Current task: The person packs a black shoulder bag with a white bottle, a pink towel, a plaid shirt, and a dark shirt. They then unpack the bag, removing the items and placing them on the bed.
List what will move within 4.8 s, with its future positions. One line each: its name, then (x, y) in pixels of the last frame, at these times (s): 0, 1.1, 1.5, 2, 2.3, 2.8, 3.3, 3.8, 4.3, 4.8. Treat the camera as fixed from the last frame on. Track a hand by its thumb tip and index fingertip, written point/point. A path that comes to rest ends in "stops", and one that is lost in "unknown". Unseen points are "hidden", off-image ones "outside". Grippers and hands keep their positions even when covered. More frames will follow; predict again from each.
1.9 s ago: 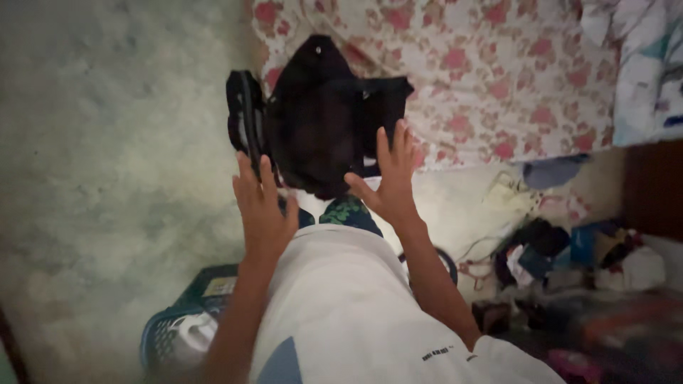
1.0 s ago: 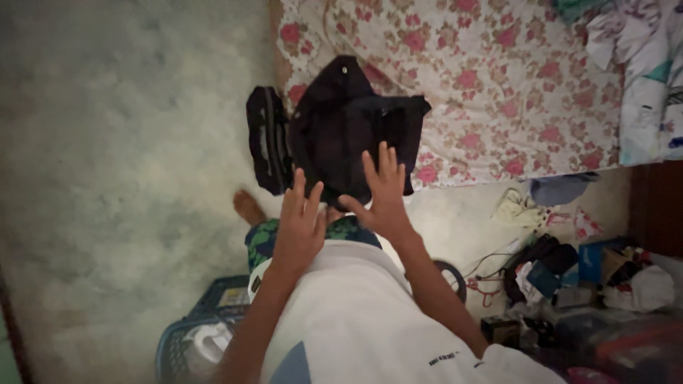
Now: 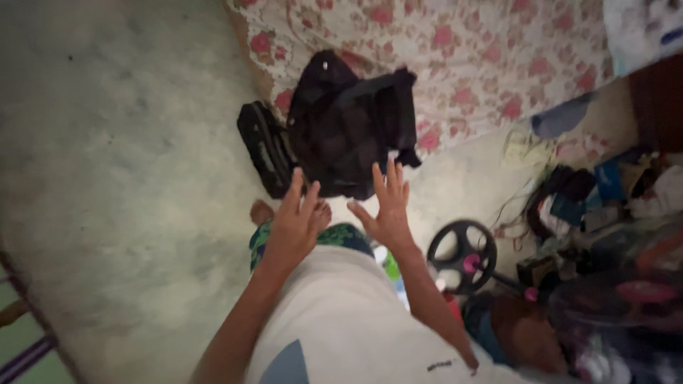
large black shoulder bag: (336, 128) (336, 128) (336, 128) (336, 128) (334, 125) (346, 106) (338, 121) (336, 130) (337, 125) (333, 123)
left hand: (318, 211)/(317, 187) (323, 194)/(328, 167) (313, 171)/(320, 143) (335, 141)/(331, 112) (335, 131)/(324, 127) (406, 99)/(401, 103) (404, 134)/(398, 118) (363, 144)/(357, 142) (383, 129)/(378, 123) (374, 136)/(366, 127)
right hand: (351, 209)/(377, 169) (357, 213)/(379, 181) (342, 200)/(368, 173) (347, 172)/(367, 142) (341, 173)/(358, 144) (381, 150)/(393, 126) (458, 103)/(466, 94) (378, 144)/(385, 131) (384, 159)/(387, 169) (371, 154)/(372, 147)

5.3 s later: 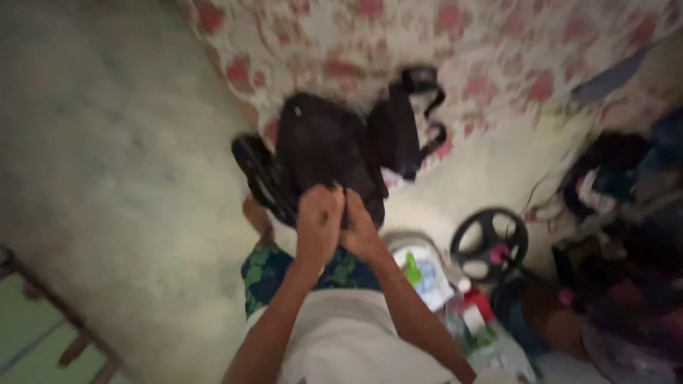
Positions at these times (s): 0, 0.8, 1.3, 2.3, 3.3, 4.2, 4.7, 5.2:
large black shoulder bag: (326, 155) (263, 171) (191, 193) outside outside outside outside outside
left hand: (340, 196)/(338, 191) (285, 228)/(291, 226) (165, 234)/(146, 197) outside outside outside outside outside
right hand: (330, 221)/(335, 201) (280, 215)/(298, 209) (176, 231)/(184, 221) outside outside outside outside outside

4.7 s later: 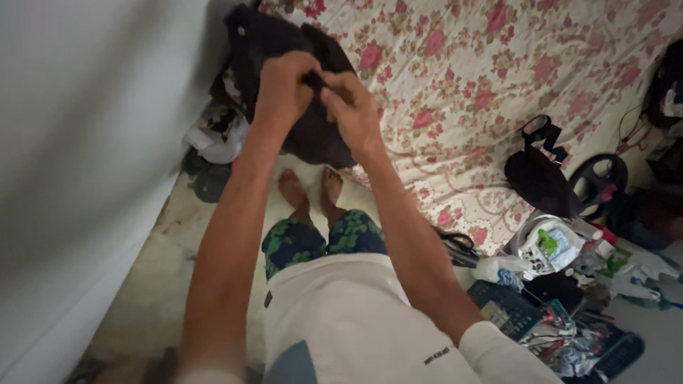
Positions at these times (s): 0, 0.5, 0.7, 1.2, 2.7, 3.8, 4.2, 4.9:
large black shoulder bag: (293, 85) (285, 65) (287, 65) (292, 72) (305, 70) (304, 60) (307, 65) (315, 89)
left hand: (307, 80)/(318, 63) (303, 79)/(317, 55) (303, 90)/(318, 52) (294, 138)/(295, 124) (306, 75)/(300, 70) (236, 11)/(238, 19) (233, 19)/(244, 44) (307, 88)/(304, 66)
right hand: (326, 90)/(324, 79) (322, 83)/(322, 78) (327, 82)/(329, 82) (340, 88)/(346, 77) (334, 111)/(333, 103) (278, 70)/(280, 55) (255, 41)/(264, 32) (324, 104)/(323, 87)

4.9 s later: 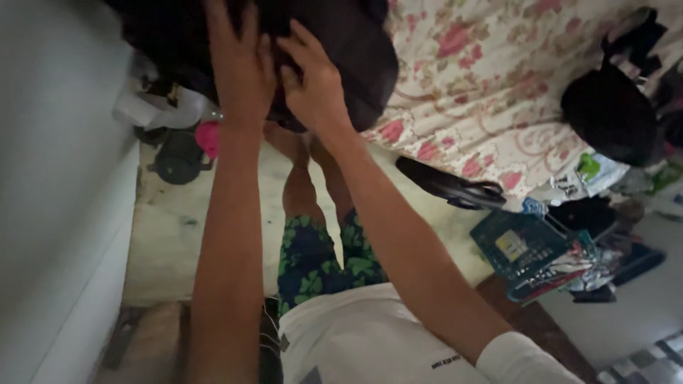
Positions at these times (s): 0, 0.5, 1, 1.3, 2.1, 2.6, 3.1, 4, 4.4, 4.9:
large black shoulder bag: (272, 43) (276, 55) (272, 56) (268, 58) (259, 30) (244, 2) outside outside outside (244, 4)
left hand: (260, 39)/outside (332, 72)/(319, 35) (371, 110)/(371, 76) (353, 89)/(363, 67) (376, 106)/(386, 78) (382, 96)/(379, 79) (384, 109)/(386, 99) (367, 112)/(375, 101) (369, 105)/(374, 99) (390, 96)/(390, 89)
right hand: (290, 70)/(284, 39) (378, 119)/(392, 96) (381, 108)/(385, 85) (373, 108)/(382, 85) (386, 95)/(383, 80) (374, 106)/(378, 96) (380, 106)/(377, 91) (375, 114)/(382, 101) (374, 114)/(377, 92) (383, 100)/(389, 90)

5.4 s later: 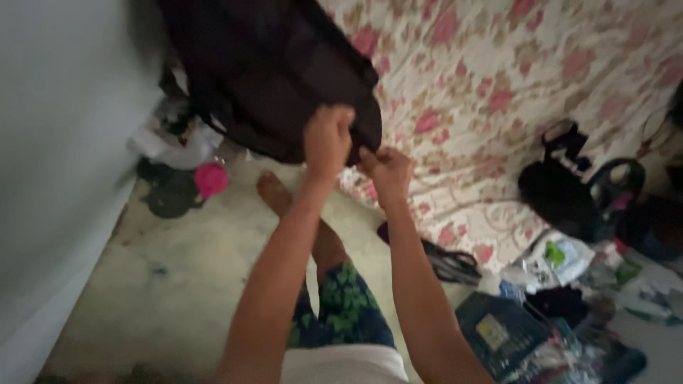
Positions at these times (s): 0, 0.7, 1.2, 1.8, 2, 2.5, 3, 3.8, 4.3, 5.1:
large black shoulder bag: (275, 69) (284, 85) (292, 86) (285, 91) (280, 89) (277, 89) (280, 89) (307, 96) stops
small black box with labels: hidden hidden hidden (237, 55) (237, 55) (252, 61) (252, 74) (272, 74) (237, 120) (163, 185)
left hand: (346, 115)/(349, 115) (289, 69)/(293, 68) (194, 15)/(197, 18) (262, 98)/(265, 86) (225, 112)/(220, 82) (237, 55)/(245, 40) (245, 66)/(245, 56) (276, 87)/(259, 66) (240, 129)/(208, 118) (159, 196)/(153, 186)
right hand: (365, 153)/(369, 159) (341, 118)/(344, 117) (340, 138)/(338, 136) (305, 172)/(306, 165) (310, 129)/(317, 109) (288, 146)/(294, 112) (286, 145)/(293, 111) (289, 81)/(284, 70) (242, 138)/(241, 117) (175, 189)/(171, 176)

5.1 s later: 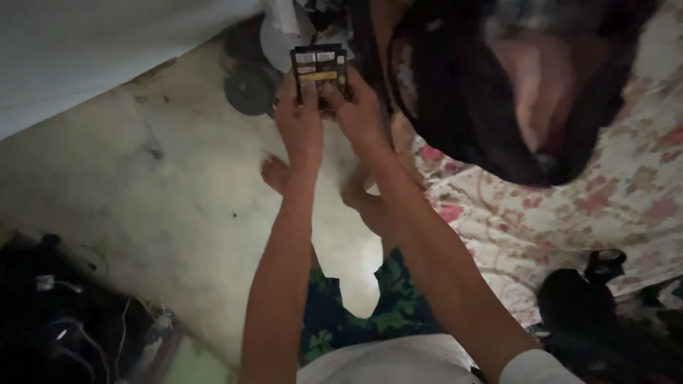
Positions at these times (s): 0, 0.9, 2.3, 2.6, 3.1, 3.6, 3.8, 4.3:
large black shoulder bag: (518, 80) (518, 80) (518, 80) (518, 80) (518, 80) (518, 80) (518, 80) (502, 82)
small black box with labels: (320, 75) (299, 33) (316, 36) hidden hidden hidden hidden hidden
white plastic bag: (290, 32) (286, 32) (295, 42) (295, 37) (303, 39) (313, 37) stops
left hand: (308, 84)/(300, 67) (281, 22)/(277, 27) (287, 36)/(282, 29) (284, 23)/(282, 30) (287, 41)/(269, 24) (479, 84)/(482, 64) (519, 76)/(538, 47) outside
right hand: (328, 88)/(326, 71) (304, 41)/(302, 25) (324, 40)/(320, 39) (314, 43)/(313, 31) (336, 72)/(337, 47) (490, 82)/(500, 66) (510, 75)/(535, 54) (533, 42)/(565, 1)

